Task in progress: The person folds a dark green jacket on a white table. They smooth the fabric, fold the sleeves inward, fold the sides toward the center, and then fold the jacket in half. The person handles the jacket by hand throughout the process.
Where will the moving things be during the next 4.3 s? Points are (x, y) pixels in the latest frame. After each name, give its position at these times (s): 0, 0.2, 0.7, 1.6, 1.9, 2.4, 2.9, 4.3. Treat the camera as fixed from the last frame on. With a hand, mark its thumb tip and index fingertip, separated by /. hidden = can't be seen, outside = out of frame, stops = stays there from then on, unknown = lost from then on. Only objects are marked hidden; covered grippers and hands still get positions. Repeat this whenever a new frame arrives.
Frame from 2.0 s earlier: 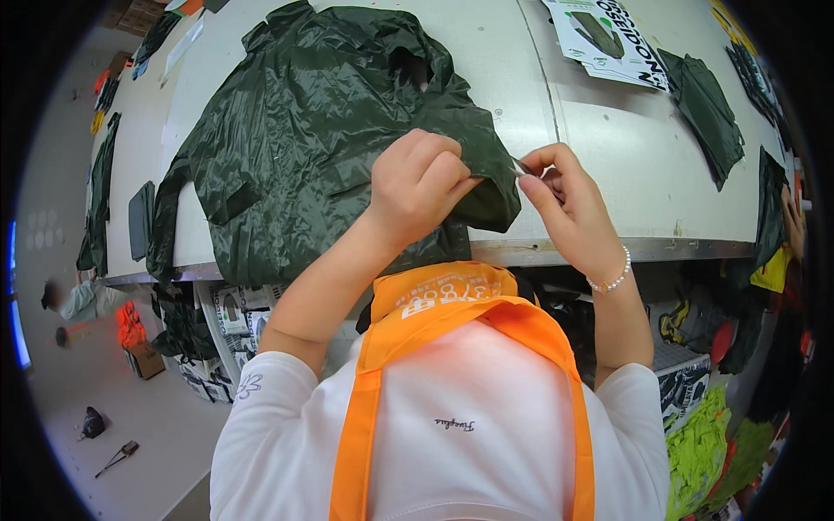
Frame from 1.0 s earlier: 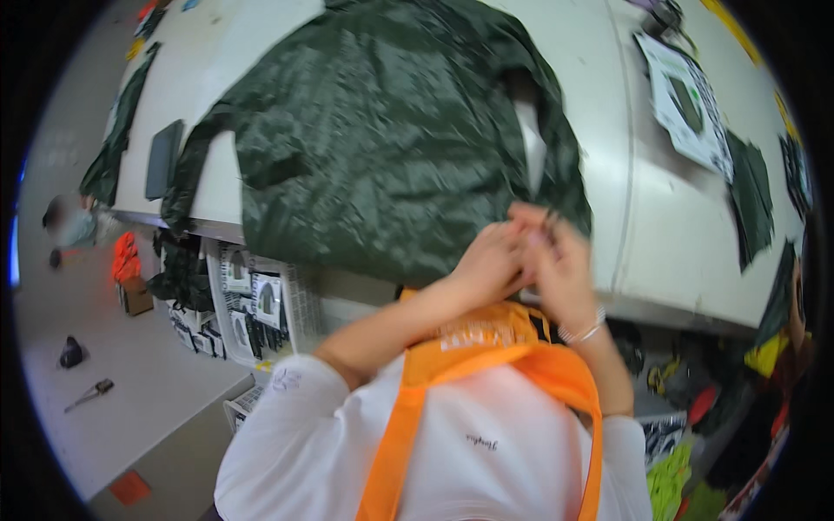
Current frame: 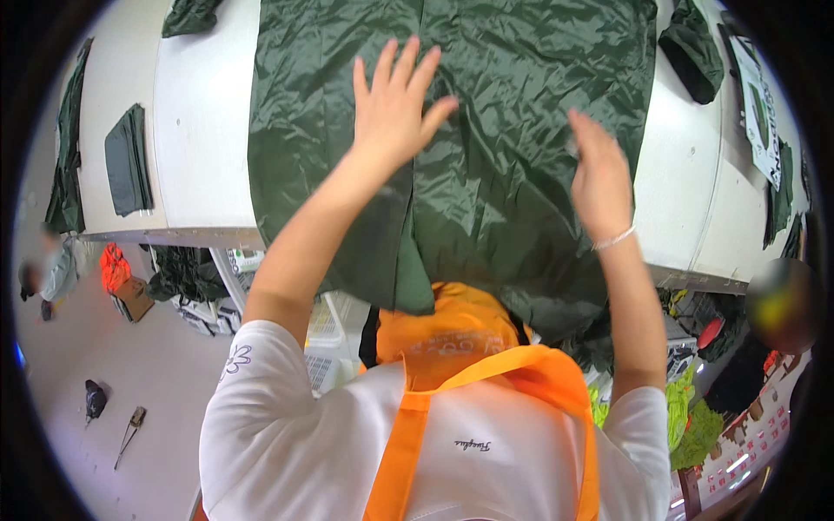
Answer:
dark green jacket: (456, 117) (456, 133) (460, 106) (467, 91) (446, 140) (488, 112) (488, 116) (500, 131)
small metal thread snips: (573, 150) (556, 160) (491, 223) (528, 236) (527, 241) (526, 252) (528, 235) (549, 213)
left hand: (454, 98)/(436, 47) (458, 118)/(448, 68) (406, 181)/(386, 138) (351, 202)/(347, 170) (224, 148)/(233, 144) (459, 230)/(467, 210) (450, 230)/(451, 215) (531, 206)/(532, 192)
right hand: (589, 145)/(575, 107) (574, 160)/(562, 126) (490, 217)/(486, 194) (534, 231)/(531, 220) (669, 188)/(667, 185) (532, 245)/(525, 237) (527, 235)/(525, 226) (554, 224)/(561, 211)

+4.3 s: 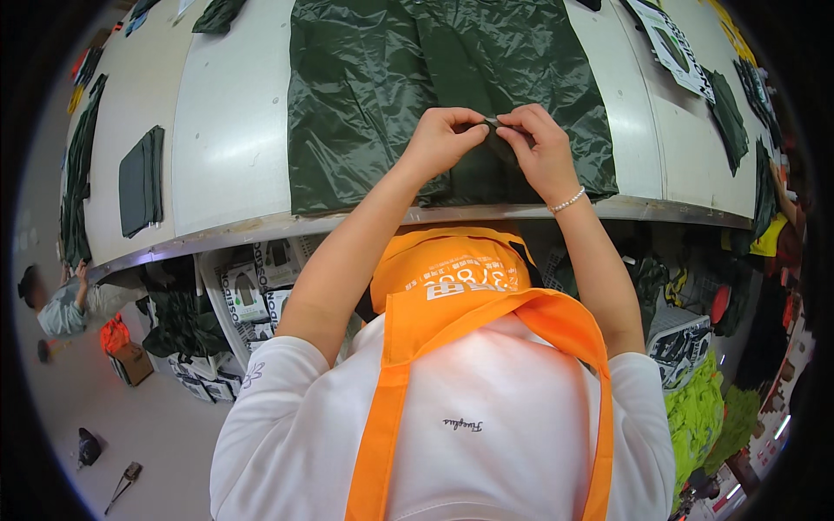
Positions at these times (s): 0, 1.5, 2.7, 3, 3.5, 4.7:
dark green jacket: (446, 78) (447, 90) (443, 83) (448, 63) (479, 23) (451, 13)
small metal thread snips: (496, 124) (515, 156) (483, 155) (532, 151) (669, 145) hidden
left hand: (485, 129)/(484, 126) (437, 193)/(438, 180) (433, 167)/(434, 162) (424, 190)/(418, 183) (503, 99)/(492, 72) outside
right hand: (504, 131)/(505, 120) (491, 148)/(498, 153) (464, 160)/(467, 153) (528, 161)/(531, 144) (668, 151)/(674, 149) (520, 61)/(513, 51)

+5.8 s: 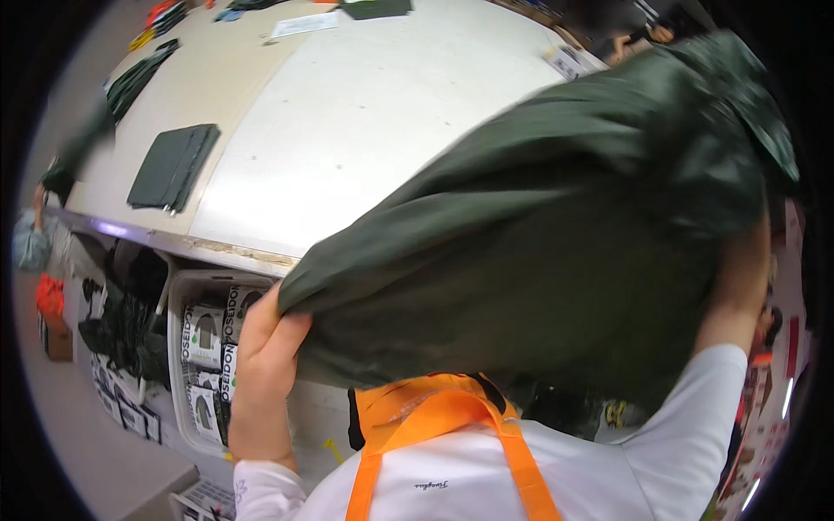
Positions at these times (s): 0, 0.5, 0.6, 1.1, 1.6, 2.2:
dark green jacket: (547, 247) (384, 192) (371, 193) (365, 175) (360, 181) (353, 180)
left hand: (299, 311)/(317, 274) (278, 291)/(238, 282) (291, 255)/(248, 234) (256, 163)/(248, 144) (267, 141)/(254, 123) (218, 263)/(221, 268)
right hand: (721, 129)/(731, 108) (407, 153)/(407, 127) (434, 162)/(439, 137) (438, 150)/(439, 129) (462, 163)/(468, 145) (428, 207)/(434, 180)

